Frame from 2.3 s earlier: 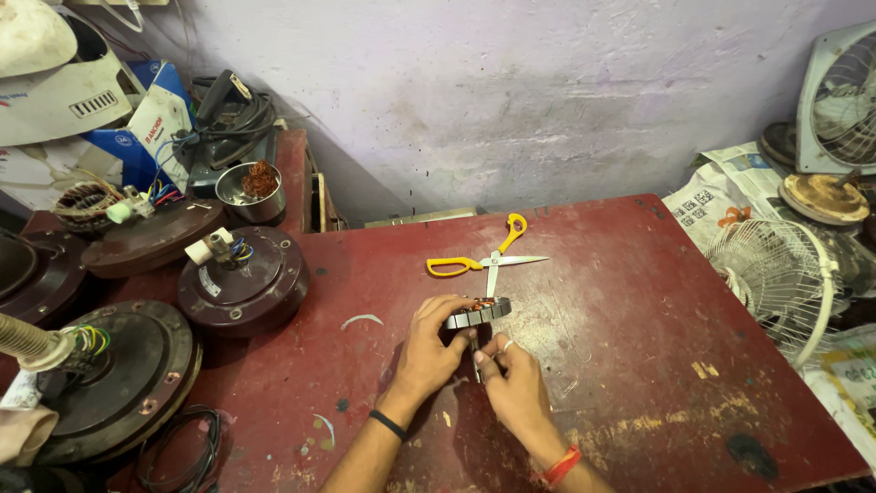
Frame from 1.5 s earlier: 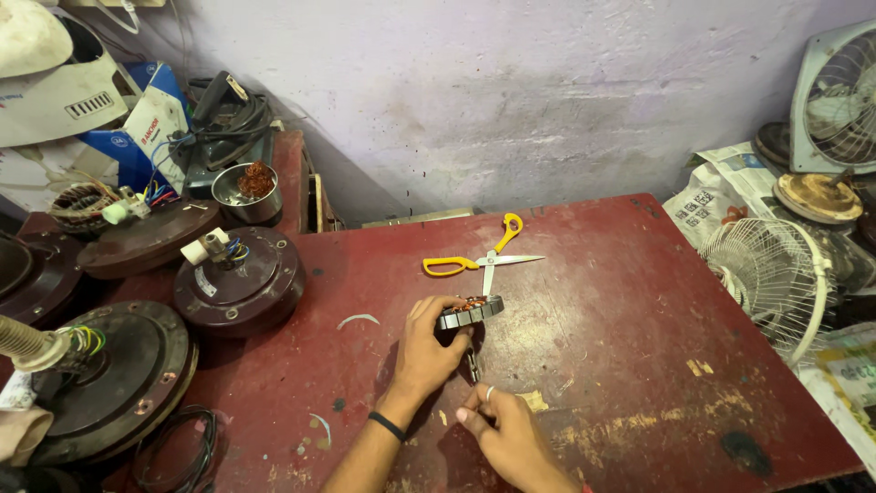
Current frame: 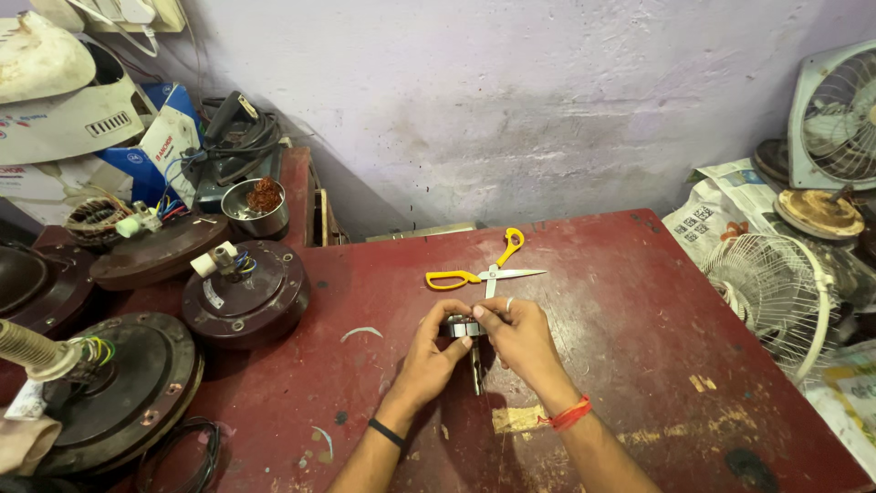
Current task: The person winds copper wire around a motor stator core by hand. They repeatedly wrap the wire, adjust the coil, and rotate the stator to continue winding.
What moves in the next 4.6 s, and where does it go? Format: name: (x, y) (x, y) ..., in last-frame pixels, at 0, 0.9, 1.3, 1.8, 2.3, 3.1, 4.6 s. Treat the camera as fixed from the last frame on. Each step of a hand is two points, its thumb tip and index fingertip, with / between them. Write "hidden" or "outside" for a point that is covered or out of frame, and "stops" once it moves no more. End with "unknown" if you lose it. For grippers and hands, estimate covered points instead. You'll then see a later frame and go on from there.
motor stator with shaft: (465, 327) (482, 330) (479, 329) (474, 329) (484, 327) (488, 329) (472, 331)
thin copper wire: (474, 310) (495, 343) (487, 358) (481, 407) hidden hidden (485, 326)
left hand: (471, 341)/(467, 312) (466, 349)/(471, 316) (466, 346)/(469, 317) (463, 347)/(464, 317) (464, 341)/(473, 319) (486, 355)/(483, 315) (463, 355)/(470, 315)
right hand: (478, 310)/(474, 310) (499, 347)/(498, 341) (494, 362)/(491, 360) (487, 418)/(488, 415) (459, 465)/(464, 464) (476, 375)/(473, 375) (488, 337)/(489, 324)

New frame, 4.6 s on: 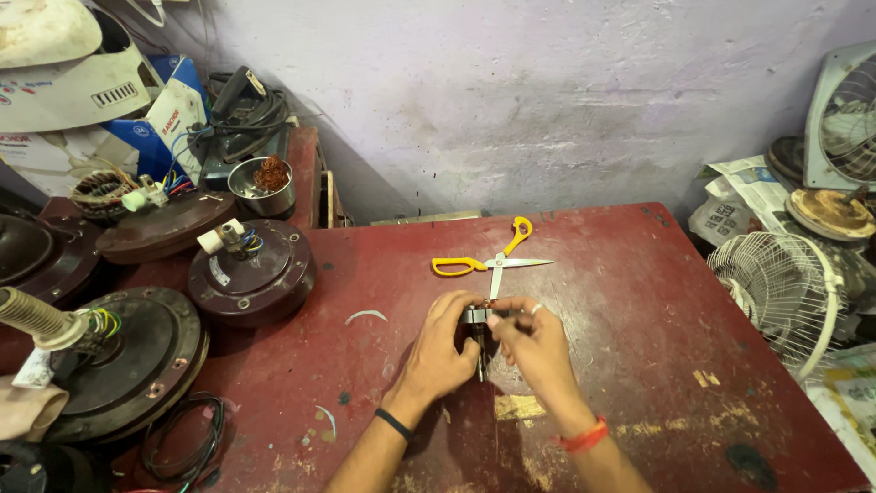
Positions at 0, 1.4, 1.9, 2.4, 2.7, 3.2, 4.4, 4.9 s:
thin copper wire: (490, 312) (496, 321) (485, 349) hidden hidden hidden (481, 305) (481, 305)
right hand: (493, 323)/(494, 310) (500, 325)/(502, 319) (491, 350)/(489, 346) (485, 417)/(479, 405) (478, 473)/(474, 467) (484, 332)/(480, 305) (493, 327)/(489, 304) (492, 330)/(487, 307)

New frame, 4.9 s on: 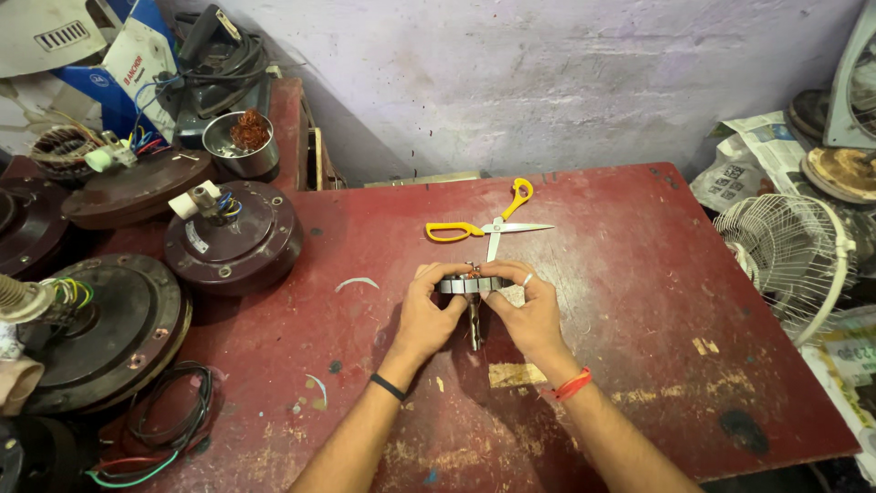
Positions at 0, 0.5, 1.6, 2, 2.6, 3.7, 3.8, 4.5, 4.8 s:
motor stator with shaft: (471, 286) (476, 287) (470, 282) (467, 280) (469, 281) (487, 279) (489, 279) (471, 282) (476, 286)
thin copper wire: (475, 271) (476, 275) (469, 266) (471, 256) (473, 258) (480, 311) (481, 306) (484, 269) (476, 262)
left hand: (465, 294)/(469, 271) (458, 278)/(475, 275) (459, 270)/(460, 268) (459, 271)/(460, 268) (460, 270)/(460, 271) (451, 329)/(488, 300) (448, 335)/(488, 305) (474, 309)/(470, 295) (459, 316)/(471, 273)
right hand: (487, 296)/(483, 272) (505, 277)/(491, 274) (481, 270)/(478, 267) (478, 270)/(476, 267) (479, 272)/(479, 268) (487, 310)/(483, 296) (481, 315)/(474, 305) (485, 278)/(485, 270) (483, 263)/(483, 261)

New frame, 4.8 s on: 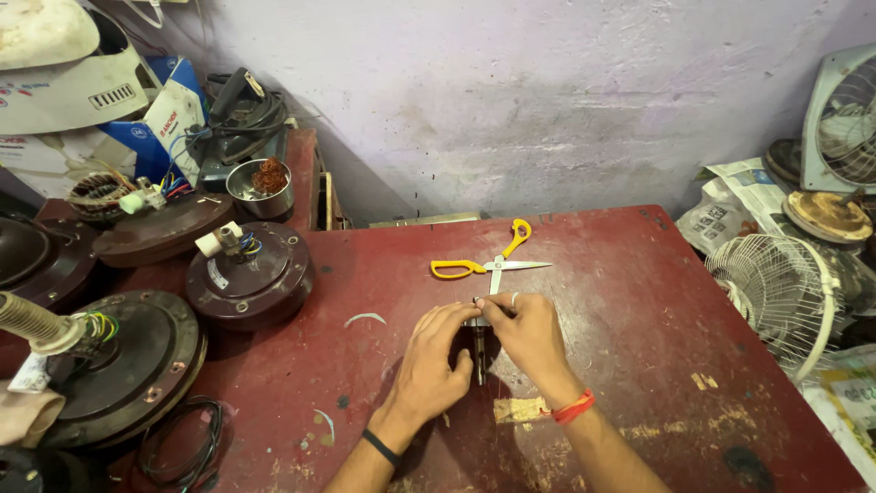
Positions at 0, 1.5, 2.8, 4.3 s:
thin copper wire: (478, 300) (486, 350) hidden (482, 300)
left hand: (462, 353)/(473, 311) (477, 332)/(473, 304) stops
right hand: (484, 301)/(484, 300) (490, 351)/(492, 351) (477, 351)/(469, 347) (487, 296)/(487, 292)

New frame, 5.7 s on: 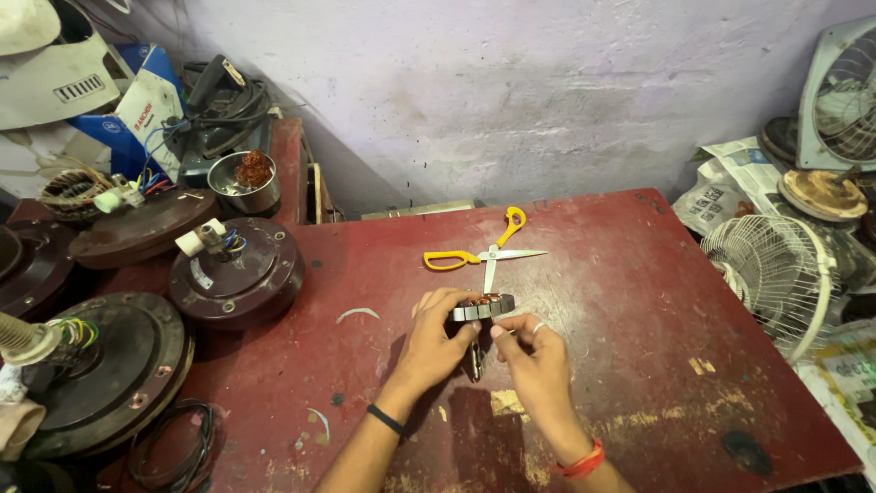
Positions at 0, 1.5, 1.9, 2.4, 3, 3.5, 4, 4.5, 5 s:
thin copper wire: (493, 326) (485, 310) (490, 290) (497, 319) (483, 350) (469, 392) (471, 334) (475, 303) (482, 294)
left hand: (475, 327)/(476, 297) (465, 332)/(474, 294) (454, 343)/(480, 305) (459, 315)/(477, 294) (459, 298)/(474, 297) (469, 344)/(467, 301) (467, 334)/(487, 303) (474, 330)/(474, 290) (456, 338)/(474, 302)
right hand: (497, 332)/(497, 330) (489, 317)/(489, 314) (497, 286)/(499, 289) (501, 324)/(500, 319) (488, 353)/(486, 351) (483, 412)/(474, 406) (478, 336)/(478, 330) (479, 303)/(483, 294) (485, 294)/(484, 289)

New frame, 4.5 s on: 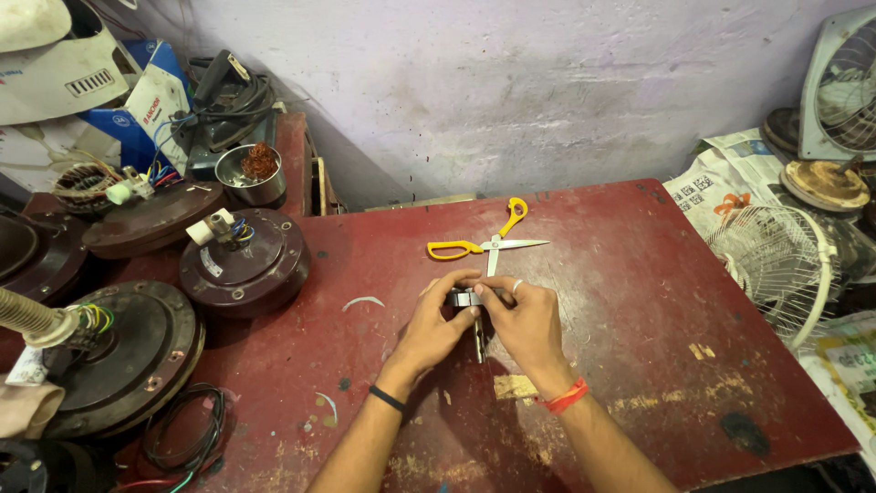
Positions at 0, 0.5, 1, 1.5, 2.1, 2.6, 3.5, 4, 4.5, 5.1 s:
motor stator with shaft: (467, 299) (472, 296) (481, 296) (486, 294) (481, 294) (472, 298) (480, 297) (483, 293) (469, 293) (471, 299)
thin copper wire: (476, 288) (483, 280) (484, 276) (499, 304) (484, 341) (470, 402) hidden hidden (484, 330) (460, 439)
left hand: (475, 314)/(476, 276) (458, 321)/(475, 287) (466, 330)/(480, 282) (469, 320)/(474, 281) (472, 311)/(472, 283) (465, 313)/(459, 290) (475, 306)/(479, 281) (474, 302)/(478, 280) (486, 335)/(471, 324) (461, 460)/(468, 476)
right hand: (481, 287)/(484, 279) (487, 279)/(486, 275) (492, 279)/(489, 276) (505, 309)/(504, 300) (492, 342)/(491, 342) (482, 409)/(478, 408) (493, 308)/(489, 282) (496, 303)/(491, 279) (488, 308)/(486, 281) (488, 311)/(481, 287)

